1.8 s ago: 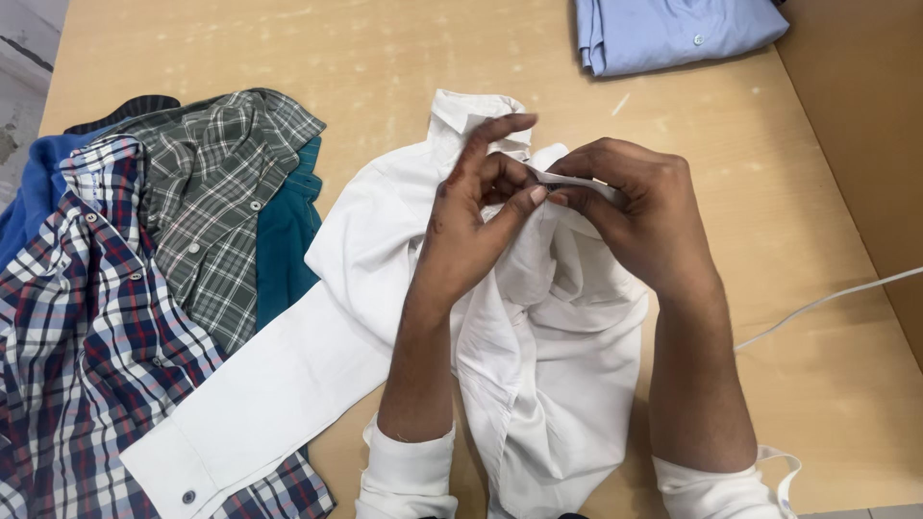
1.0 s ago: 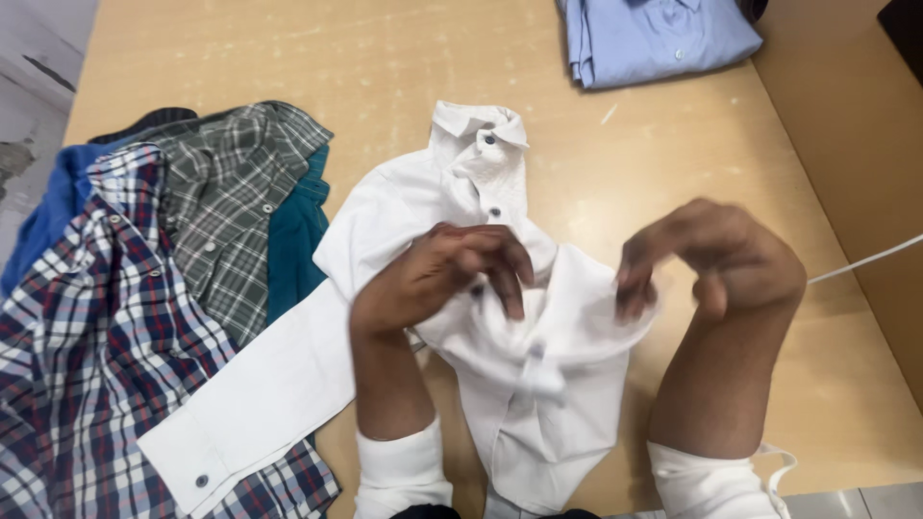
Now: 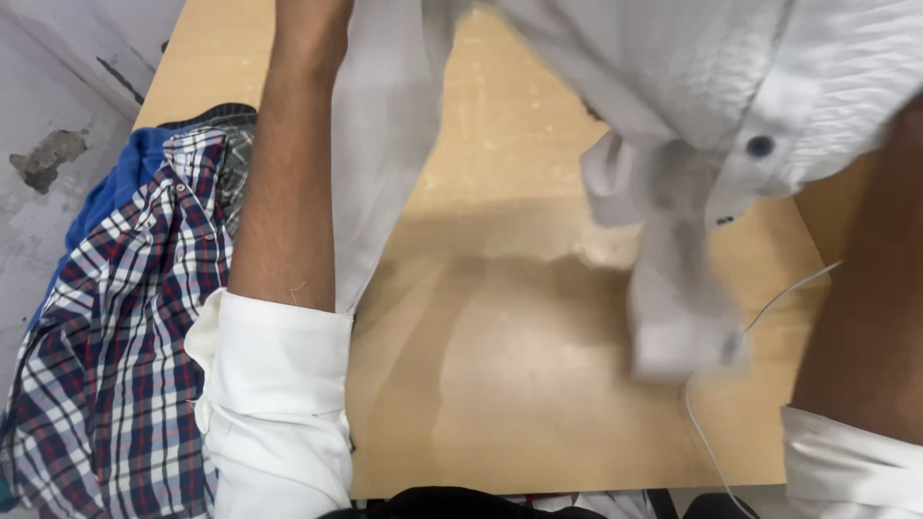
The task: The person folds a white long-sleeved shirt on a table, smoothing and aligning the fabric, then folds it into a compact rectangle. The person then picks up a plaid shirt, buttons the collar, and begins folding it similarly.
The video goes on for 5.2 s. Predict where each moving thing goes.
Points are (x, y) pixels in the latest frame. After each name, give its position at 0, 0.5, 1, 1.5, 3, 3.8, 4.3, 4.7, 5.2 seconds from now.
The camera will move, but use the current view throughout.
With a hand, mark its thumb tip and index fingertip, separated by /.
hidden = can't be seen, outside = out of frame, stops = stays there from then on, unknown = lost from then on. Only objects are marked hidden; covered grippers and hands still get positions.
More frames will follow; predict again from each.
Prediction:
white long-sleeved shirt: (692, 101) (523, 217) (518, 233) (788, 94) (554, 214) (543, 214) (547, 236) (544, 267) (550, 274)
right hand: (728, 86)/(752, 29) (636, 276)/(623, 242) (536, 340)/(525, 334) outside (738, 264)/(785, 272) (785, 261)/(780, 241) (610, 263)/(622, 226) (723, 262)/(764, 249) (739, 200)/(768, 194)

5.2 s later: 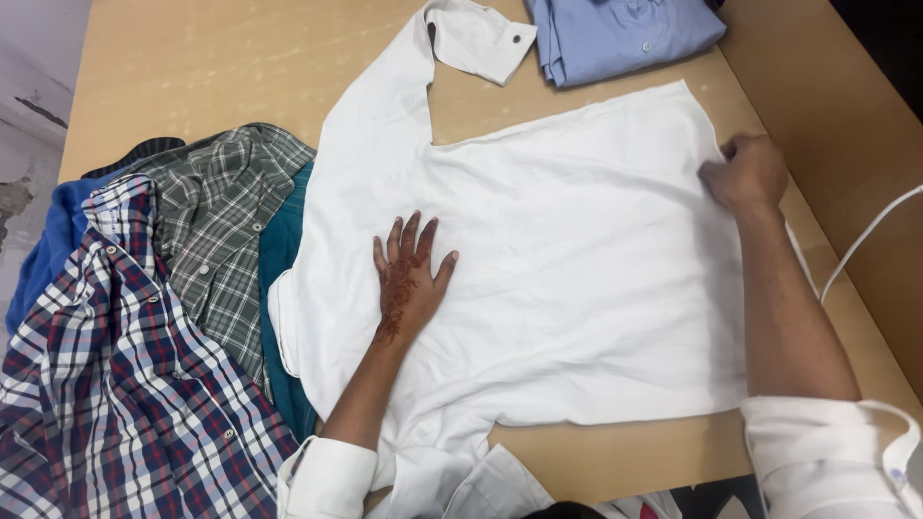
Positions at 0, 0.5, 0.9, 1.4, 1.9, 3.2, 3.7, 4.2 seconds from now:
white long-sleeved shirt: (526, 274) (516, 276) (516, 273) (515, 272) (510, 269) (517, 246) (522, 252) (535, 260)
left hand: (455, 256)/(431, 221) (452, 252)/(431, 220) (450, 251)/(429, 220) (451, 252)/(430, 221) (446, 250)/(427, 219) (494, 298)/(491, 260) (482, 413)/(511, 361) (471, 423)/(485, 399)
right hand: (705, 158)/(733, 147) (698, 161)/(728, 154) (684, 164)/(708, 156) (613, 167)/(634, 185) (593, 139)/(601, 94) (671, 312)/(684, 246) (707, 337)/(665, 298) (797, 325)/(764, 323)

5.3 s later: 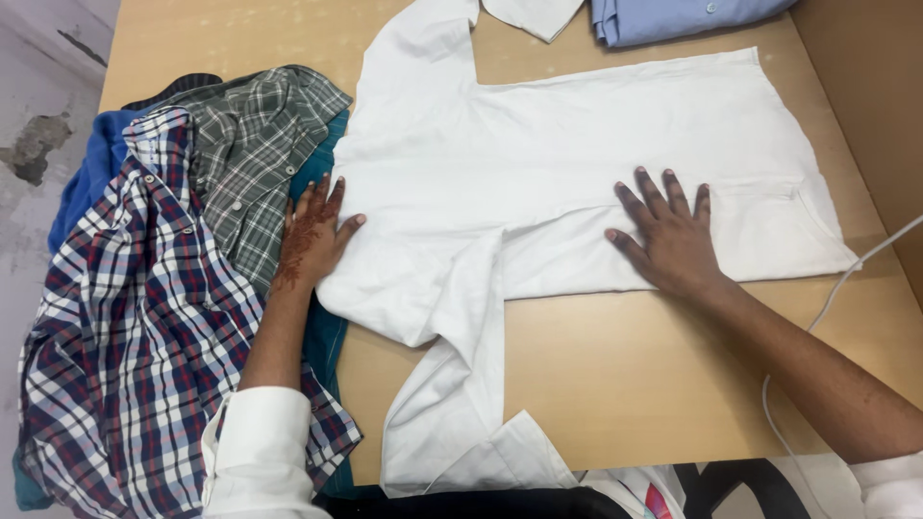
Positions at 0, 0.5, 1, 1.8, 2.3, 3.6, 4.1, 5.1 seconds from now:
white long-sleeved shirt: (555, 187) (540, 191) (537, 193) (543, 192) (537, 194) (537, 186) (542, 179) (538, 188)
left hand: (370, 215)/(344, 179) (470, 419)/(495, 407) (453, 432)/(485, 410) (363, 270)/(345, 252) (343, 276)/(333, 246) (426, 123)/(404, 95) (427, 60)/(423, 60) (410, 179)/(408, 161)
right hand: (609, 236)/(621, 186) (606, 236)/(614, 189) (607, 238)/(615, 194) (613, 235)/(619, 192) (615, 236)/(621, 191) (563, 203)/(570, 169) (565, 144)/(576, 99) (800, 14)/outside

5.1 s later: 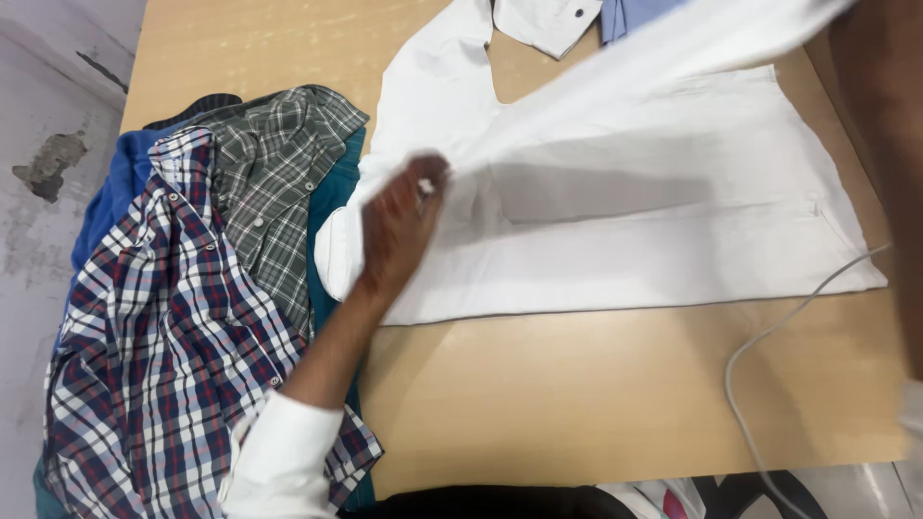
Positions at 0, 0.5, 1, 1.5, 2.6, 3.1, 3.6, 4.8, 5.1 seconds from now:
white long-sleeved shirt: (562, 202) (567, 210) (574, 210) (555, 217) (566, 235) (571, 276) (571, 276) (578, 292) (577, 291)
left hand: (436, 190)/(435, 173) (498, 295)/(514, 277) (512, 321)/(530, 304) (523, 324)/(533, 267) (460, 293)/(445, 241) (520, 243)/(515, 190) (478, 185)/(495, 144) (503, 296)/(518, 289) (504, 298)/(521, 286)
right hand: (827, 40)/(827, 20) (845, 178)/(843, 154) (858, 271)/(870, 231) (549, 206)/(549, 185) (672, 229)/(691, 191) (583, 244)/(578, 194) (741, 154)/(738, 119) (767, 262)/(766, 253) (599, 239)/(599, 193)

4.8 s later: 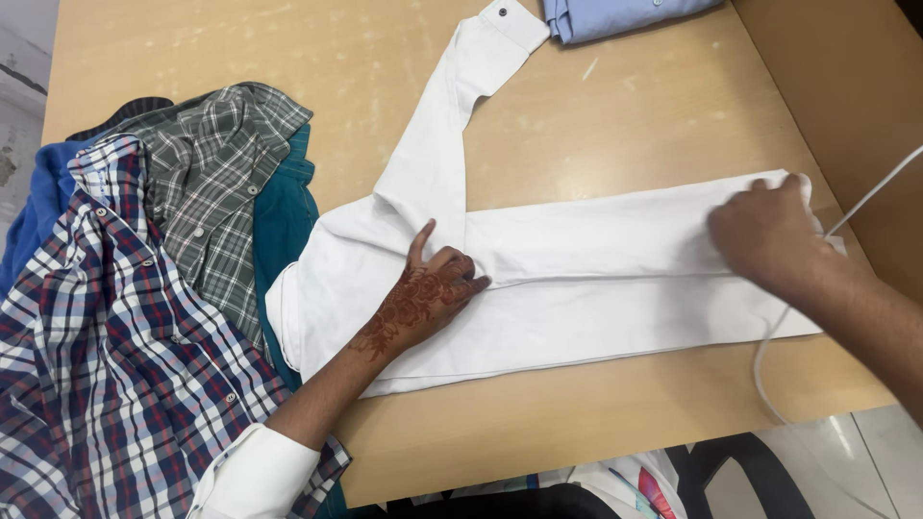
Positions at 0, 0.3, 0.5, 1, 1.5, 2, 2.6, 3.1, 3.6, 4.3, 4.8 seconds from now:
white long-sleeved shirt: (548, 281) (546, 281) (544, 286) (529, 292) (499, 295) (520, 298) (503, 246) (486, 241) (480, 240) (476, 246) (494, 238)
left hand: (472, 293)/(486, 284) (473, 295)/(489, 281) (482, 301)/(487, 279) (484, 300)/(485, 285) (290, 216)/(284, 190) (327, 266)/(329, 244) (281, 241)/(287, 238) (295, 238)/(299, 222) (284, 240)/(292, 227) (278, 239)/(293, 233) (283, 241)/(302, 241)
right hand: (728, 234)/(726, 225) (564, 226)/(559, 180) (513, 160)/(512, 111) (449, 111)/(470, 107) (471, 135)/(441, 132) (504, 442)/(475, 418) (514, 208)/(507, 172) (405, 418)/(388, 389) (399, 384)/(392, 362) (470, 236)/(465, 227) (511, 178)/(525, 133)

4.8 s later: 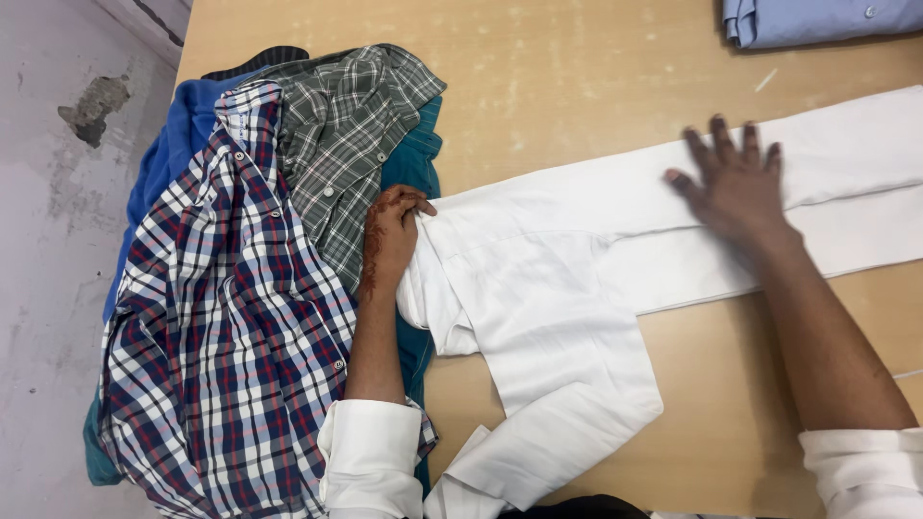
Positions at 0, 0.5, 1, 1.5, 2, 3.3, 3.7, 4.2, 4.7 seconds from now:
white long-sleeved shirt: (635, 238) (649, 232) (637, 234) (660, 242) (668, 231) (661, 214) (640, 228) (631, 229) (618, 230)
left hand: (411, 207)/(428, 210) (513, 232)/(521, 191) (517, 231)/(518, 192) (478, 197)/(510, 210) (513, 265)/(499, 245) (614, 243)/(598, 177) (567, 259)/(555, 193) (569, 265)/(553, 196) (547, 229)/(531, 170)
right hand: (665, 176)/(687, 129) (560, 247)/(557, 195) (538, 495)/(509, 466) (847, 165)/(864, 139) (841, 174)/(789, 132) (882, 160)/(918, 101) outside outside (836, 176)/(906, 190)

